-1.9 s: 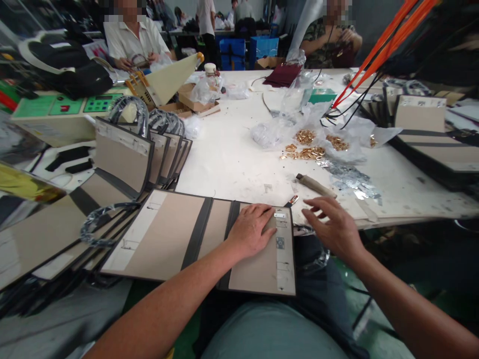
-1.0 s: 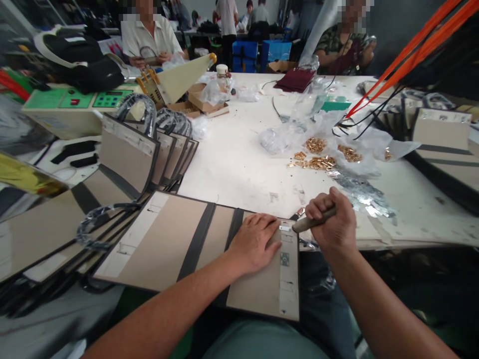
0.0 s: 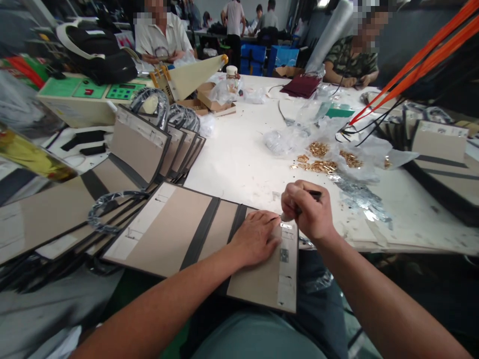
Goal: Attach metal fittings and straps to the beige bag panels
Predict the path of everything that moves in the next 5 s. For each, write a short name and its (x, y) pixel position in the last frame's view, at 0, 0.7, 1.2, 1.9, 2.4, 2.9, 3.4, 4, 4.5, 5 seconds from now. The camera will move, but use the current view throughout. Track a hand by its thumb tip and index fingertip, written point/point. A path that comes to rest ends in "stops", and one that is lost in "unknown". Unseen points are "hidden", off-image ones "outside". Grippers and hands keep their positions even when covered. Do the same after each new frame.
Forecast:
tape-wrapped hand tool: (301, 204) (304, 213) (309, 216) (344, 246) (322, 240) (320, 240) (308, 240) (300, 241) (301, 240) (319, 243)
left hand: (280, 242)/(283, 226) (281, 242)/(284, 223) (288, 307)/(292, 254) (281, 308)/(291, 259) (283, 304)/(291, 254) (282, 305)/(289, 254) (283, 306)/(289, 255) (278, 304)/(287, 255) (274, 304)/(286, 256) (276, 308)/(287, 256)
right hand: (285, 195)/(294, 214) (297, 201)/(304, 218) (291, 200)/(297, 218) (339, 216)/(340, 236) (313, 218)/(315, 237) (328, 213)/(325, 227) (325, 209)/(324, 229) (296, 214)/(303, 236) (286, 217)/(296, 241) (294, 219)/(304, 242)

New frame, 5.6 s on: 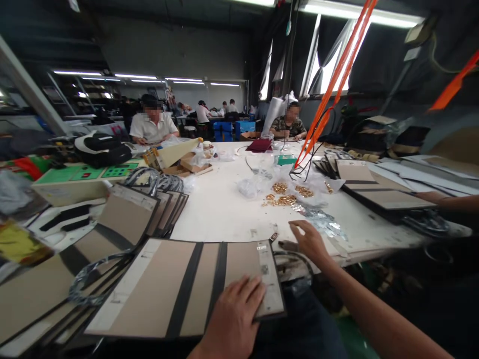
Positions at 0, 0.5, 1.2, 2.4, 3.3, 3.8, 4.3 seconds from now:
beige bag panel with black stripes and handles: (195, 287) (199, 269) (185, 259) (164, 266) (374, 281) (301, 296) (305, 290)
left hand: (253, 320)/(268, 288) (249, 273)/(255, 268) (186, 242)/(181, 241) (149, 260)/(152, 253) (192, 284)/(202, 232) (241, 304)/(244, 289) (243, 293)/(245, 285)
right hand: (292, 226)/(290, 227) (308, 229)/(299, 238) (282, 257)/(278, 257) (199, 295)/(205, 243) (300, 223)/(304, 223) (239, 255)/(247, 253) (241, 250)/(245, 251)

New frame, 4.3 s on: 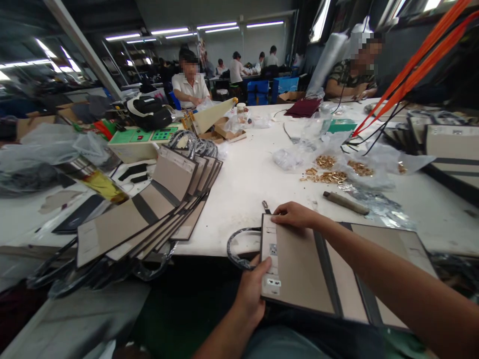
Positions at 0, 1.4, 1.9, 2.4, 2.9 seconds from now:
beige bag panel with black stripes and handles: (343, 271) (339, 268) (337, 265) (333, 267) (334, 276)
tape-wrapped hand tool: (346, 203) (341, 198) (288, 238) (278, 240) (265, 240)
right hand: (272, 219)/(275, 220) (333, 187)/(333, 183) (299, 209)/(300, 229) (281, 215)/(285, 237) (249, 216)/(263, 241)

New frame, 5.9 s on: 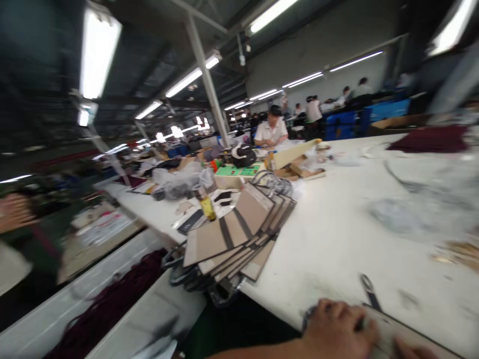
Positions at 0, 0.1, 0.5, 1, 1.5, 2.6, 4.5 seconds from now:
beige bag panel with black stripes and handles: (419, 344) (419, 344) outside outside outside outside outside
small silver backing plate: hidden hidden hidden outside outside (375, 311) (372, 313)
left hand: outside/(381, 323) outside/(377, 316) (361, 331)/(368, 302) (362, 328)/(368, 300) (362, 329)/(368, 300) (377, 356)/(370, 306) (375, 325)/(369, 327)

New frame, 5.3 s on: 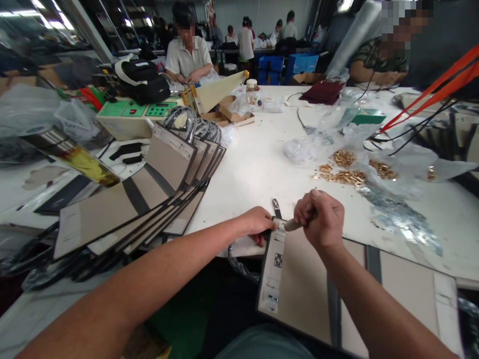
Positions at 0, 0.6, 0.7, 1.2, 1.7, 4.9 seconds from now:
beige bag panel with black stripes and handles: (353, 294) (353, 296) (352, 295) (355, 299) (351, 292) (351, 259)
tape-wrapped hand tool: (299, 221) (290, 224) (288, 217) (287, 221) (290, 221) hidden
small silver backing plate: (281, 227) (279, 229) (279, 229) (279, 229) (279, 229) (310, 192)
right hand: (313, 192)/(312, 213) (284, 194)/(294, 218) (282, 193)/(291, 218) (287, 195)/(294, 220) (291, 200)/(298, 225) (357, 200)/(348, 213)

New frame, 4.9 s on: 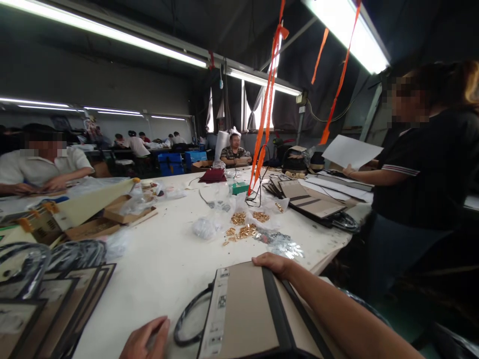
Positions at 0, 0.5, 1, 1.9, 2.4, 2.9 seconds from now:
beige bag panel with black stripes and handles: (281, 314) (285, 307) (297, 304) (187, 233) (183, 218) (187, 222)
small silver backing plate: (224, 272) (229, 263) (237, 261) hidden hidden hidden
right hand: (252, 259)/(255, 271) (260, 253)/(256, 266) (266, 258)/(260, 270) (217, 192)/(214, 193) (197, 210)/(197, 213) (192, 224)/(191, 226)

